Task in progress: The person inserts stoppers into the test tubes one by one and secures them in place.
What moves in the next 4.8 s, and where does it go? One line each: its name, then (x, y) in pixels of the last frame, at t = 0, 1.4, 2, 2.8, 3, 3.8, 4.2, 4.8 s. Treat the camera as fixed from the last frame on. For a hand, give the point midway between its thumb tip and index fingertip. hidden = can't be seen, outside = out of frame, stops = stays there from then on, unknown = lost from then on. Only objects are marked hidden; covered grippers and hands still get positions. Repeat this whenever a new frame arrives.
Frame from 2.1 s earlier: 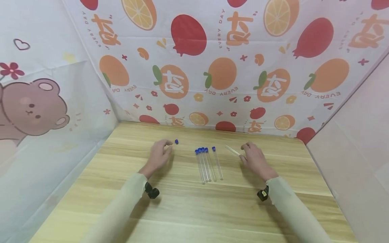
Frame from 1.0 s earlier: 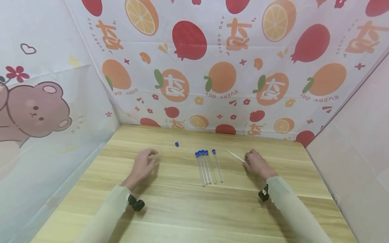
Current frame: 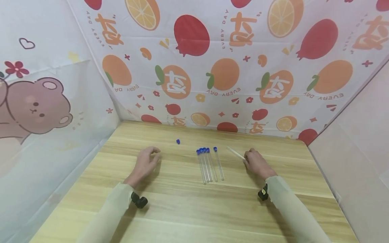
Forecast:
blue stopper: (178, 142) (178, 142) (179, 141) (180, 141) (180, 140) (186, 138) (191, 138) (198, 139)
clear glass test tube: (237, 153) (239, 151) (234, 150) (231, 149) (231, 149) (233, 146) (230, 146) (219, 144)
left hand: (148, 154) (165, 139) (168, 139) (168, 140) (168, 140) (174, 136) (179, 137) (186, 138)
right hand: (235, 161) (239, 155) (233, 157) (231, 157) (231, 156) (230, 152) (226, 151) (221, 151)

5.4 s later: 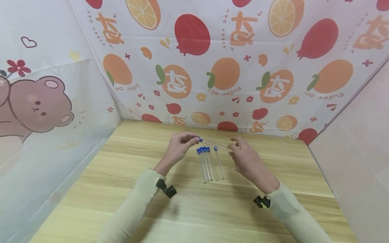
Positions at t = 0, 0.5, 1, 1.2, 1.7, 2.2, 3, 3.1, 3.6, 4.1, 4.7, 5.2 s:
blue stopper: (201, 140) (201, 137) (197, 137) (197, 137) (198, 135) (199, 133) (207, 136) (208, 138) (210, 143) (211, 146) stops
clear glass test tube: (217, 144) (216, 143) (212, 143) (211, 143) (212, 142) (212, 142) (215, 151) (215, 153) (215, 158) (215, 162) stops
left hand: (189, 139) (192, 138) (190, 139) (189, 139) (190, 136) (192, 132) (196, 134) (197, 135) (198, 139) (200, 143) stops
right hand: (219, 152) (218, 152) (218, 150) (217, 148) (216, 147) (213, 149) (209, 164) (209, 165) (208, 170) (210, 173) (209, 174) (207, 173)

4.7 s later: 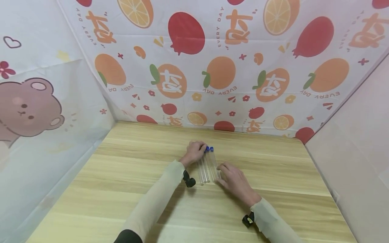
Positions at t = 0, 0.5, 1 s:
left hand: (197, 146) (196, 145) (189, 143)

